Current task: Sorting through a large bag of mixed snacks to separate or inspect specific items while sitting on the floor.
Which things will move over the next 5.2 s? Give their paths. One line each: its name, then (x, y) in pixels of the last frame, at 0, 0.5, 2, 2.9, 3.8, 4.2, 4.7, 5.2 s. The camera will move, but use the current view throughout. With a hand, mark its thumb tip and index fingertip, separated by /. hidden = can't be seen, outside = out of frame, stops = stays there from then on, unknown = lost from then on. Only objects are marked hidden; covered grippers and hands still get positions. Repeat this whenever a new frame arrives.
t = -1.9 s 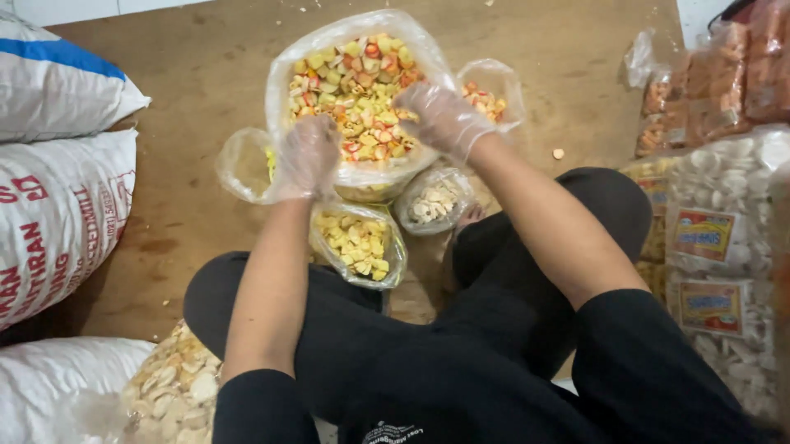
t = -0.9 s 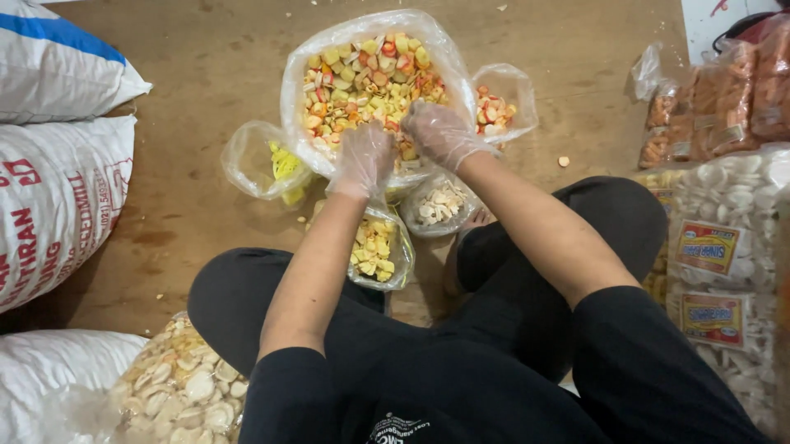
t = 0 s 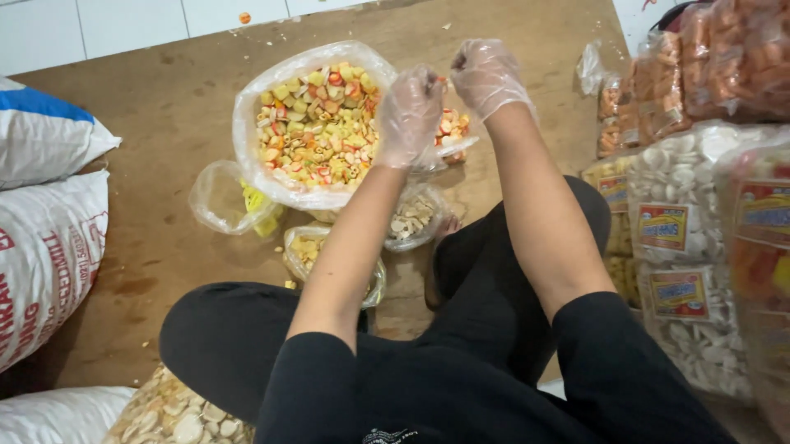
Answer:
left hand: (435, 87)/(430, 83) (371, 107)/(379, 91) (326, 202)/(334, 200) (319, 158)/(324, 154) (316, 159)/(323, 159) (309, 153)/(313, 141) (312, 167)/(319, 161) (293, 184)/(305, 188)
right hand: (455, 71)/(447, 70) (450, 66)/(447, 64) (361, 175)/(361, 167) (339, 265)/(332, 261) (363, 148)/(347, 135) (355, 141)/(346, 125) (334, 147)/(327, 135) (344, 256)/(327, 253)

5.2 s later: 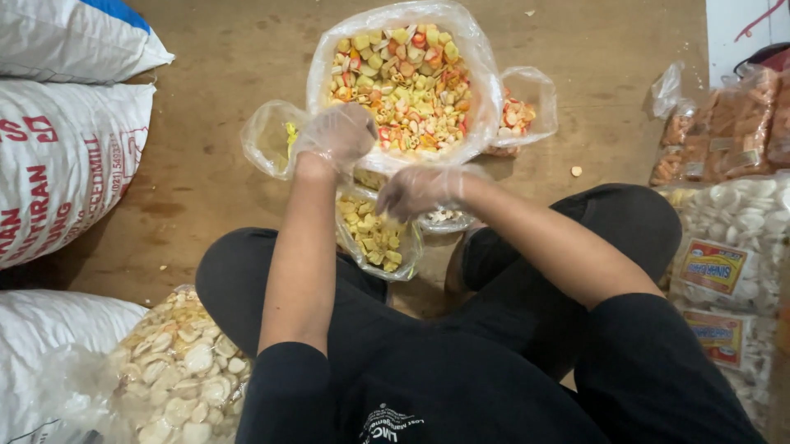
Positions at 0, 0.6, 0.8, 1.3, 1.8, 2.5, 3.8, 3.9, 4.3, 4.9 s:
left hand: (362, 137)/(371, 145) (377, 132)/(381, 131) (378, 141)/(378, 137) (381, 139)/(382, 138) (383, 126)/(386, 125) (380, 81)/(388, 70) (376, 119)/(377, 110) (372, 126)/(372, 120) (371, 119)/(374, 123) (371, 114)/(378, 123)
right hand: (397, 220)/(378, 214) (428, 112)/(421, 101) (419, 124)/(424, 116) (420, 130)/(419, 133) (417, 132)/(423, 139) (415, 71)/(413, 63) (408, 133)/(403, 128) (426, 121)/(420, 115) (415, 128)/(413, 124) (411, 134)/(417, 128)

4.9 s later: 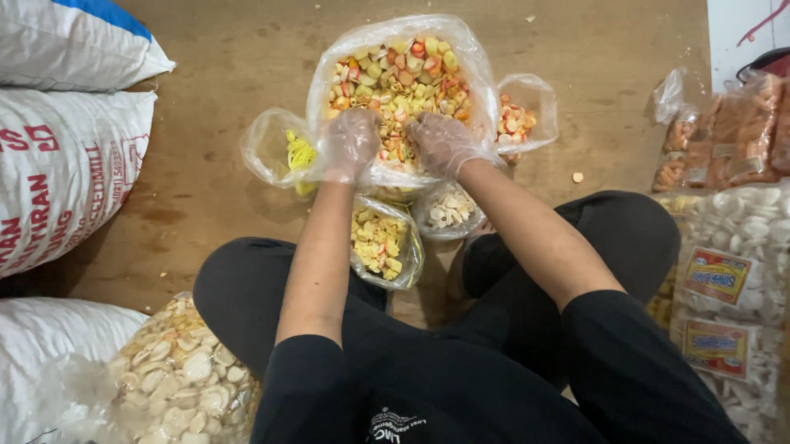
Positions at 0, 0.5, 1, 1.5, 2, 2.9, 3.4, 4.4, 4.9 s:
left hand: (372, 123)/(378, 131) (375, 111)/(377, 105) (371, 111)/(374, 106) (377, 157)/(397, 156) (357, 134)/(359, 138) (374, 134)/(370, 132) (375, 135)/(373, 134) (372, 197)/(373, 199) (353, 144)/(353, 148)
right hand: (411, 143)/(417, 137) (412, 138)/(412, 128) (408, 144)/(397, 125) (397, 131)/(402, 116) (386, 197)/(380, 188) (410, 146)/(393, 125) (393, 161)/(393, 137) (396, 133)/(393, 124) (388, 234)/(374, 232)

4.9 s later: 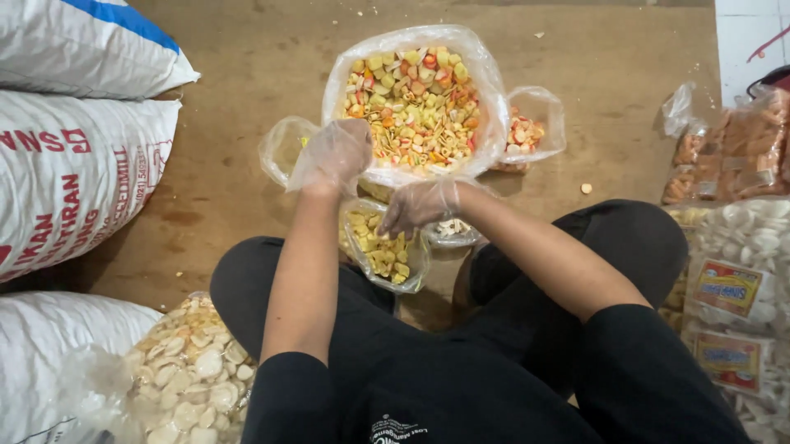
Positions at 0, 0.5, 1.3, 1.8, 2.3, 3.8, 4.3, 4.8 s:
thin yellow snack piece: hidden hidden hidden (382, 90) (375, 191) hidden hidden hidden
flat pale yellow snack piece: hidden hidden hidden (427, 99) (406, 134) hidden hidden hidden
left hand: (362, 143)/(363, 147) (374, 122)/(375, 123) (370, 113)/(378, 113) (367, 91)/(375, 86) (367, 172)/(369, 180) (390, 135)/(393, 135) (392, 135)/(399, 131) (397, 121)/(402, 116)
right hand: (395, 232)/(382, 230) (437, 133)/(431, 127) (436, 128)/(442, 128) (441, 103)/(439, 97) (416, 137)/(415, 133) (418, 144)/(417, 138) (426, 132)/(425, 127) (423, 136)/(417, 127)

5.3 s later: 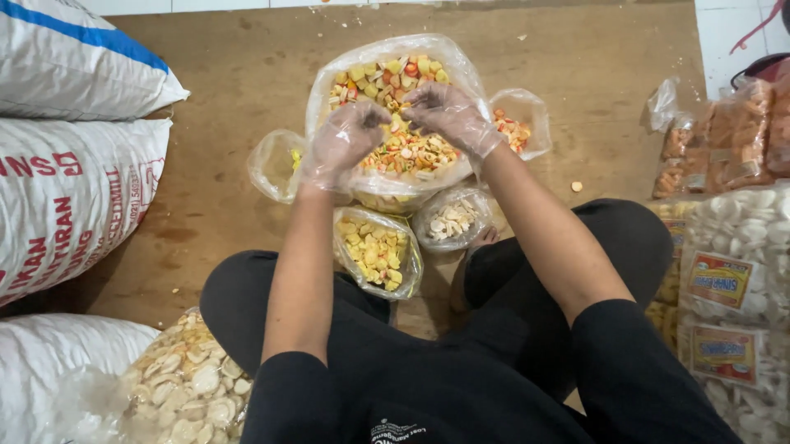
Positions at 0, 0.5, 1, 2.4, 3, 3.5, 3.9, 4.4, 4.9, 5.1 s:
pale orange-tinted snack piece: hidden hidden hidden hidden (430, 113) (412, 102) (415, 97) (450, 81) (524, 98) hidden
left hand: (377, 135)/(386, 124) (360, 198)/(372, 193) (350, 146)/(347, 149) (396, 165)/(395, 163) (389, 125)/(386, 128) (390, 112)/(386, 101) (389, 114)/(389, 90) (383, 118)/(387, 99) (380, 185)/(394, 189) (368, 208)/(372, 205)
right hand: (405, 116)/(408, 104) (390, 163)/(388, 150) (381, 250)/(369, 249) (424, 165)/(434, 160) (435, 114)/(442, 113) (417, 104)/(421, 105) (421, 102)/(420, 104) (458, 88)/(461, 82) (528, 74)/(540, 75) (531, 69)/(542, 73)

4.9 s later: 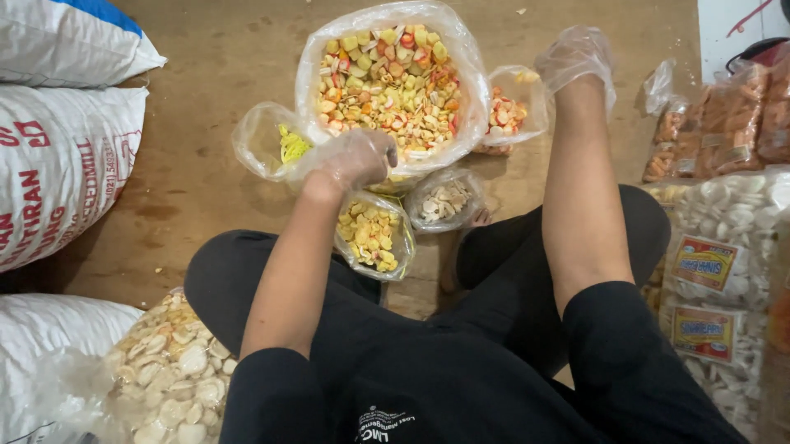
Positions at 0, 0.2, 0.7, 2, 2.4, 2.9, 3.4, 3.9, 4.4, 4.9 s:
yellow snack piece with orange edge: hidden hidden hidden (384, 64) (382, 61) (370, 59) (365, 72) hidden hidden hidden
curved pale yellow snack piece: hidden hidden hidden (417, 52) (416, 54) (415, 49) (410, 57) (402, 80) hidden hidden
left hand: (376, 163)/(391, 168) (363, 188)/(368, 185) (374, 132)/(372, 136) (388, 73)/(385, 49) (372, 65)/(372, 41) (374, 71)/(366, 46) (368, 82)/(375, 57) (387, 204)/(378, 207) (326, 121)/(327, 124) (354, 128)/(356, 132)
right hand: (531, 50)/(543, 52) (534, 45)/(545, 51) (443, 93)/(443, 92) (428, 58)/(425, 36) (430, 59)/(426, 37) (428, 54)/(426, 32) (420, 62)/(421, 40) (412, 81)/(407, 58) (380, 227)/(366, 223) (388, 173)/(384, 170)

